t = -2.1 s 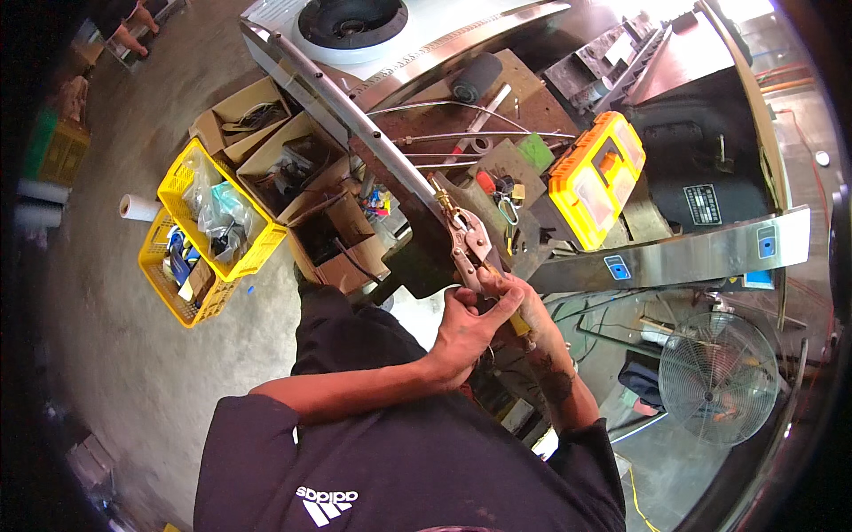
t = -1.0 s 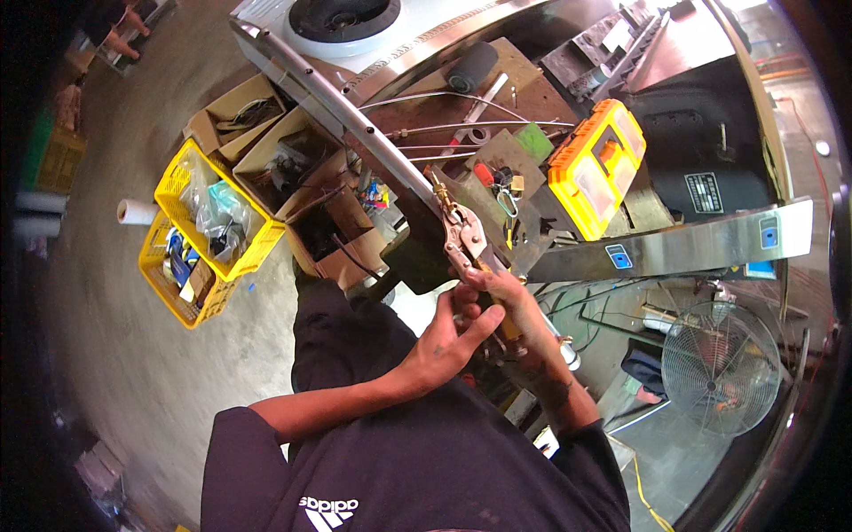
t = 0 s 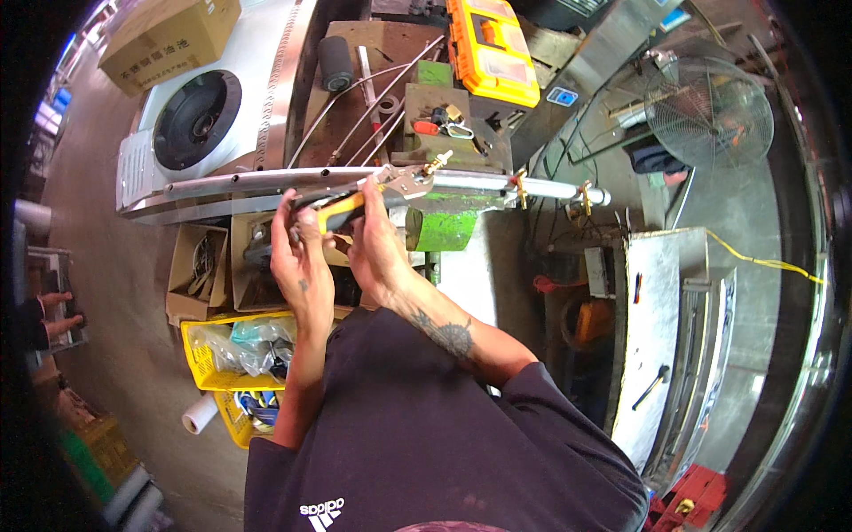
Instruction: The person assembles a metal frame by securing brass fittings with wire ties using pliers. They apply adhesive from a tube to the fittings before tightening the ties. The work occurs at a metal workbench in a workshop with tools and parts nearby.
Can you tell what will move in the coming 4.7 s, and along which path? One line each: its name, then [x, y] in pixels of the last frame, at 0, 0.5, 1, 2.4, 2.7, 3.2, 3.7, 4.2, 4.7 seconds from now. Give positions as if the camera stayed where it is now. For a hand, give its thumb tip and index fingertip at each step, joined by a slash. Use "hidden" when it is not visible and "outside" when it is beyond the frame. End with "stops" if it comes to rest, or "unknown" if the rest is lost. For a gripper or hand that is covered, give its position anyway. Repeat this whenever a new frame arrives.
locking pliers with yellow-black handles: [359, 197] [352, 167] [353, 141] [440, 134] [457, 141] [491, 164] [481, 209] [412, 230] [374, 208]
brass valve fitting: [434, 165] [432, 171] [409, 194] [403, 191] [408, 185] [420, 170] [429, 165] stops
left hand: [304, 211]/[296, 193] [251, 134]/[280, 124] [316, 73]/[330, 83] [464, 36]/[448, 50] [318, 127]/[297, 156] [322, 119]/[312, 145] [336, 119]/[326, 155] [338, 131]/[324, 165] [306, 225]/[318, 205]
right hand: [374, 181]/[341, 188] [376, 246]/[359, 258] [504, 215]/[506, 184] [463, 105]/[449, 99] [490, 121]/[482, 102] [509, 181]/[535, 155] [497, 227]/[499, 245] [409, 236]/[395, 243] [373, 215]/[341, 210]

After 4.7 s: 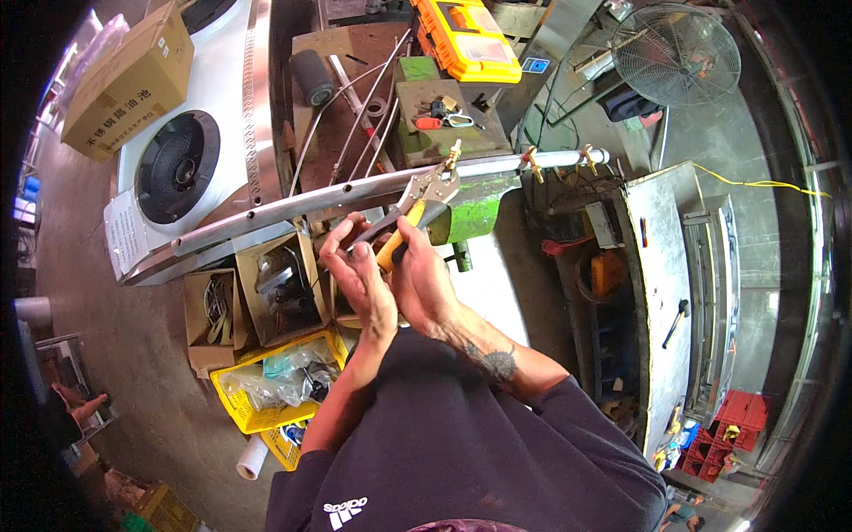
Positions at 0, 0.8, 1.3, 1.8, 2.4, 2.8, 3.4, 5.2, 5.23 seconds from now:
locking pliers with yellow-black handles: [407, 213] [362, 178] [367, 142] [408, 124] [461, 133] [459, 142] [484, 149] [445, 227] [443, 227]
brass valve fitting: [453, 157] [444, 171] [423, 196] [415, 206] [413, 193] [413, 187] [412, 179] [449, 160] [451, 162]
left hand: [346, 245]/[349, 222] [275, 157]/[289, 146] [328, 71]/[341, 76] [425, 56]/[427, 70] [514, 87]/[501, 106] [544, 110]/[505, 107] [555, 137]/[544, 127] [456, 293]/[439, 275] [446, 294]/[429, 274]
right hand: [405, 221]/[370, 222] [356, 194]/[337, 191] [546, 133]/[540, 116] [540, 140]/[539, 117] [552, 135]/[547, 115] [561, 134]/[562, 119] [580, 128]/[579, 119] [464, 231]/[437, 250] [460, 230]/[433, 248]

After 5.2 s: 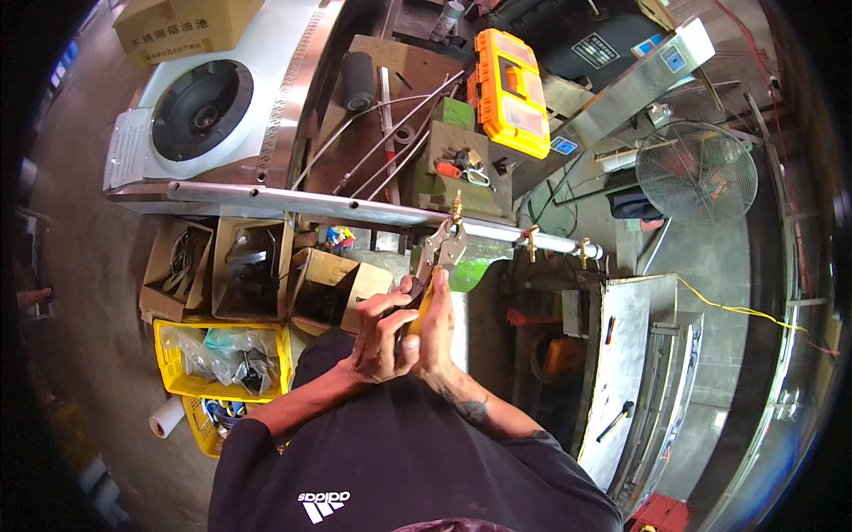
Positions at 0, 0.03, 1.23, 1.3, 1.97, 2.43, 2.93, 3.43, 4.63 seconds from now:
locking pliers with yellow-black handles: [431, 269] [429, 268] [385, 219] [384, 218] [383, 208] [370, 195] [373, 170] [395, 166] [434, 170]
brass valve fitting: [457, 207] [457, 210] [463, 210] [462, 211] [460, 214] [449, 212] [439, 209] [444, 219] [444, 229]
left hand: [422, 333]/[412, 311] [412, 331]/[403, 308] [281, 168]/[304, 190] [284, 161]/[307, 182] [290, 155]/[309, 170] [299, 127]/[308, 140] [343, 100]/[344, 106] [389, 90]/[388, 98] [468, 102]/[465, 111]
right hand: [446, 277]/[415, 287] [443, 276]/[412, 284] [382, 253]/[368, 266] [401, 253]/[400, 249] [476, 223]/[474, 211] [476, 227]/[469, 214] [465, 230]/[467, 222] [457, 235]/[470, 239] [443, 244]/[453, 257]

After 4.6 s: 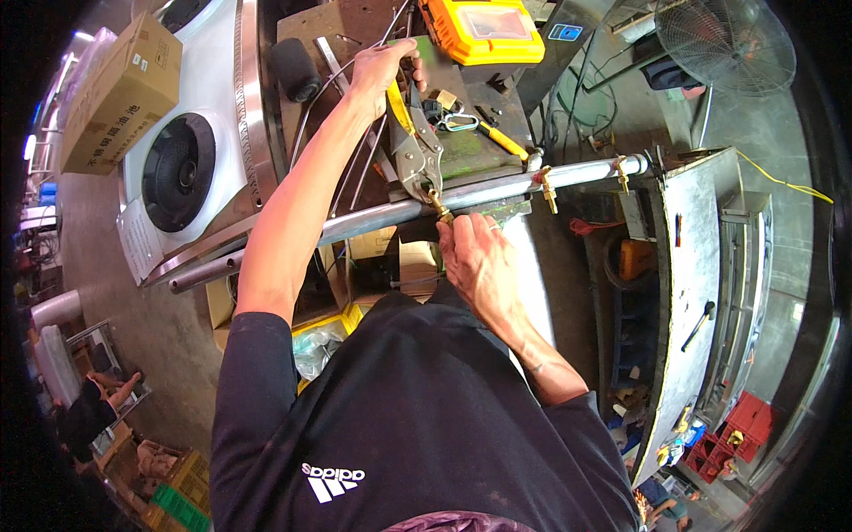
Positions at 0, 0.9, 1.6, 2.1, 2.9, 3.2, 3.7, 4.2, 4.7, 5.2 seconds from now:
left hand: [415, 42]/[417, 53] [450, 45]/[450, 53] [453, 49]/[450, 61] [452, 49]/[450, 62] [451, 48]/[454, 61] [456, 49]/[455, 62] [455, 48]/[456, 61] [426, 44]/[432, 61] [422, 51]/[426, 63] [411, 47]/[408, 64]
right hand: [442, 229]/[459, 240] [432, 230]/[450, 247] [432, 280]/[457, 289] [434, 249]/[455, 263] [425, 228]/[438, 255] [423, 231]/[435, 254] [434, 229]/[441, 258] [432, 54]/[446, 70] [429, 64]/[436, 82] [440, 41]/[416, 58]

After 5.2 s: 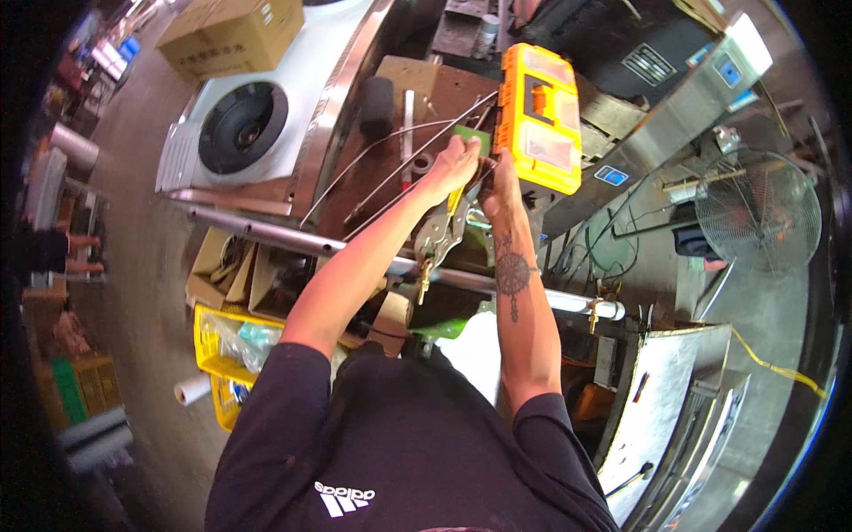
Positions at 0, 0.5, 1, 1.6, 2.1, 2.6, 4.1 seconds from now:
locking pliers with yellow-black handles: [451, 215] [450, 213] [448, 205] [423, 106] [332, 380] [528, 481] [643, 350]
left hand: [475, 139]/[467, 152] [481, 135]/[467, 152] [455, 125]/[445, 140] outside [335, 254]/[355, 273] [584, 448]/[572, 439] [632, 357]/[633, 340]
right hand: [500, 145]/[475, 150] [490, 151]/[477, 142] [528, 167]/[525, 172] [608, 52]/[554, 42] [389, 340]/[387, 307] [560, 451]/[560, 435] [589, 455]/[588, 452]

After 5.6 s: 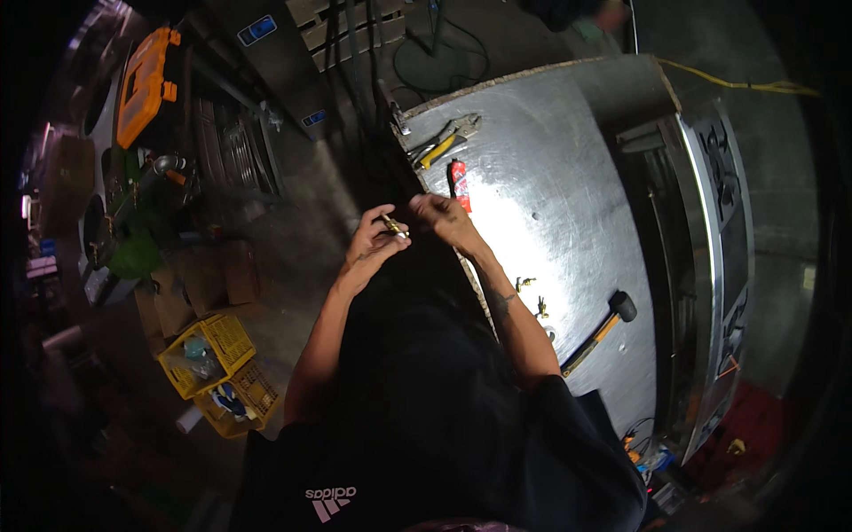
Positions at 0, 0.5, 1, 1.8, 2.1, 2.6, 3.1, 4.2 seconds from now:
brass valve fitting: [394, 226] [323, 210] [308, 198] [309, 201] [307, 205] [309, 207] [311, 199] [226, 281]
red and silver adhesive tube: [461, 184] [469, 172] [343, 214] [341, 181] [329, 197] [326, 193] [336, 196] [231, 269]
left hand: [404, 239]/[393, 204] [317, 204]/[331, 194] [291, 201]/[294, 198] [298, 201]/[300, 206] [291, 199]/[295, 209] [300, 201]/[301, 211] [300, 201]/[300, 208] [228, 291]/[229, 288]
right hand: [426, 202]/[426, 200] [464, 182]/[472, 180] [340, 207]/[347, 214] [325, 192]/[335, 184] [318, 210]/[324, 183] [311, 206]/[318, 182] [318, 190]/[330, 180] [232, 281]/[226, 260]

